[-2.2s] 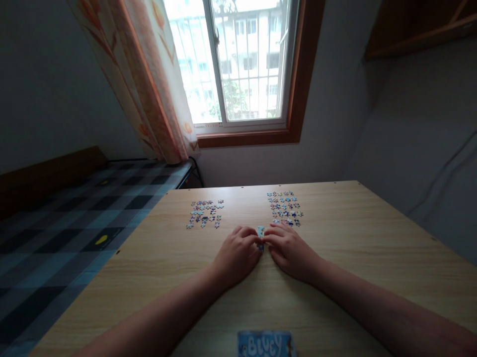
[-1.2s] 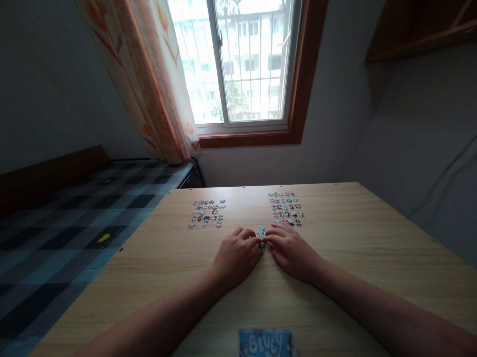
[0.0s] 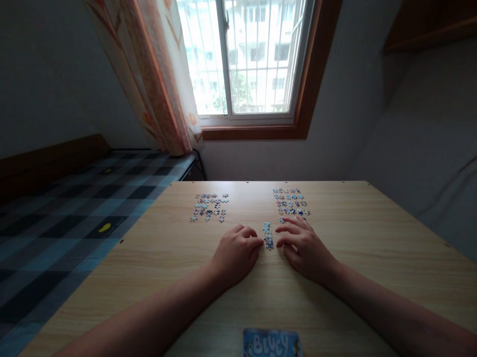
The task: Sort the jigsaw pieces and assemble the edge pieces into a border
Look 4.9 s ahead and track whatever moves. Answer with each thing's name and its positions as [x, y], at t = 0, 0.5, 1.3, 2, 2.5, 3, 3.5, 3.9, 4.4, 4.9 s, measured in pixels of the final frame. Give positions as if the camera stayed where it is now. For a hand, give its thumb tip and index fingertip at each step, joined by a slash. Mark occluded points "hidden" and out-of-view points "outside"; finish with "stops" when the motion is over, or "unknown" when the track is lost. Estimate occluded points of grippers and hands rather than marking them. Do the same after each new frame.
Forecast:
left hand: [260, 245]/[265, 249] [260, 249]/[262, 250] [258, 242]/[251, 250] [254, 246]/[248, 256] [253, 246]/[247, 257] [253, 246]/[247, 256] [253, 247]/[247, 256] [254, 248]/[248, 258] [186, 201]/[189, 198] [192, 204]/[196, 198]

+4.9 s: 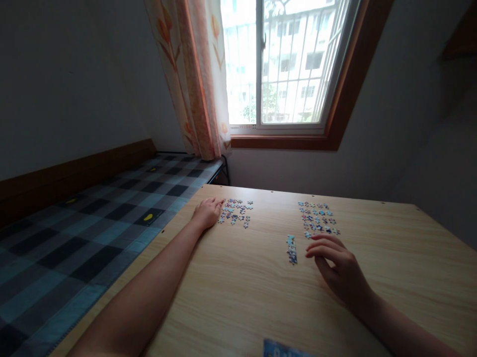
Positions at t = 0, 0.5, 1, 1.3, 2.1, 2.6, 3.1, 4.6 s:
small jigsaw edge piece: [224, 201] [215, 206] [214, 205] [214, 200] [294, 261] stops
left hand: [220, 205]/[223, 200] [215, 206]/[214, 207] [213, 206]/[213, 207] [213, 201]/[212, 201] [291, 260]/[294, 262] [293, 258]/[294, 261] [293, 265]/[296, 264] [296, 262]/[294, 262]
right hand: [315, 251]/[309, 260] [315, 251]/[309, 260] [315, 251]/[309, 260] [315, 251]/[308, 260] [309, 253]/[299, 257] stops

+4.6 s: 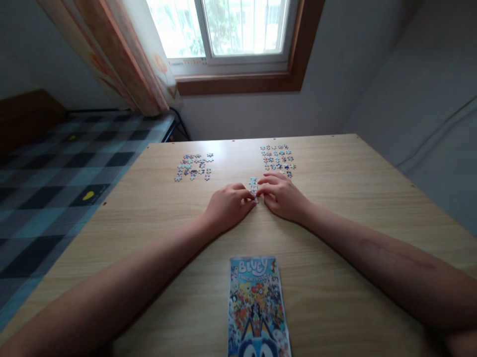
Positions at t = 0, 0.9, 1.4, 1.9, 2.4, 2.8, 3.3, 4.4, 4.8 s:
left hand: [254, 202]/[253, 202] [249, 198]/[252, 201] [250, 201]/[255, 201] [248, 201]/[255, 200] [248, 201]/[256, 200] [242, 196]/[251, 196] [245, 204]/[255, 203] stops
right hand: [265, 195]/[256, 199] [266, 194]/[258, 199] [266, 194]/[260, 200] [265, 195]/[262, 202] [266, 195]/[260, 200] [271, 187]/[260, 189] [272, 189]/[265, 202] stops

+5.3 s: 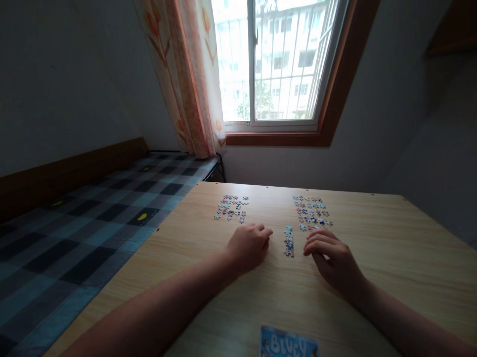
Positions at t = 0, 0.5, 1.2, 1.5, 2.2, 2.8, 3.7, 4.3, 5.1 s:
small jigsaw edge piece: [236, 197] [236, 197] [236, 197] hidden hidden [274, 231] [276, 241] [275, 245] [290, 255]
left hand: [267, 241]/[271, 238] [260, 233]/[259, 235] [258, 228]/[258, 227] [236, 202]/[235, 199] [249, 190]/[248, 188] [275, 234]/[277, 234] [276, 243]/[277, 241] [270, 242]/[276, 244] [283, 254]/[291, 253]
right hand: [311, 247]/[307, 260] [311, 246]/[308, 260] [311, 245]/[307, 258] [309, 243]/[305, 257] [307, 243]/[301, 255] [309, 240]/[303, 252] [307, 248]/[297, 255] [302, 249]/[294, 258] [302, 247]/[293, 253]

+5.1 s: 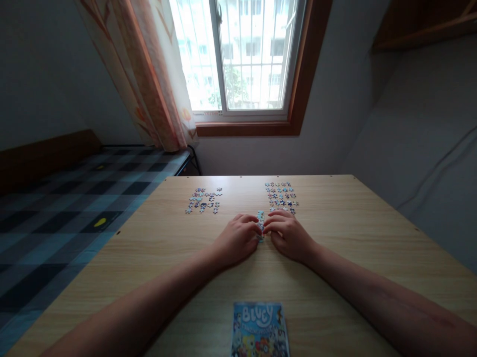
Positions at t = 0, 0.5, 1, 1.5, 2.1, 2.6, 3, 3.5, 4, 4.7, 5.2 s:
left hand: [255, 239]/[262, 237] [257, 240]/[262, 238] [258, 243]/[263, 240] [260, 240]/[263, 242] [265, 238]/[264, 241] [254, 231]/[248, 240] [248, 235]/[244, 242] stops
right hand: [271, 230]/[263, 237] [271, 230]/[263, 237] [271, 231]/[264, 239] [271, 232]/[264, 240] [274, 229]/[266, 236] [279, 226]/[271, 235] [280, 226]/[273, 237] stops

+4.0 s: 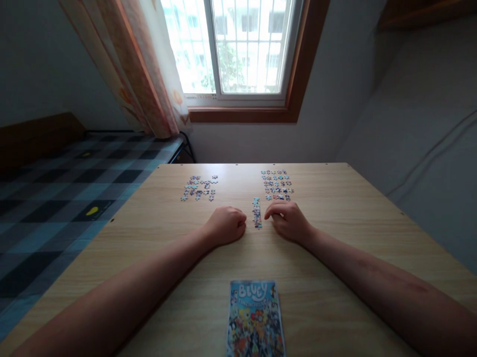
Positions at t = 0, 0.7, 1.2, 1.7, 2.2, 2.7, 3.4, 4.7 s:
small jigsaw edge piece: [211, 198] [211, 198] [211, 198] [211, 198] [211, 198] hidden hidden [230, 208]
left hand: [241, 225]/[236, 231] [244, 223]/[238, 230] [244, 223]/[238, 231] [241, 225]/[239, 232] [245, 223]/[237, 231] [233, 218]/[221, 205] [225, 212]/[214, 215] [228, 207]/[226, 210]

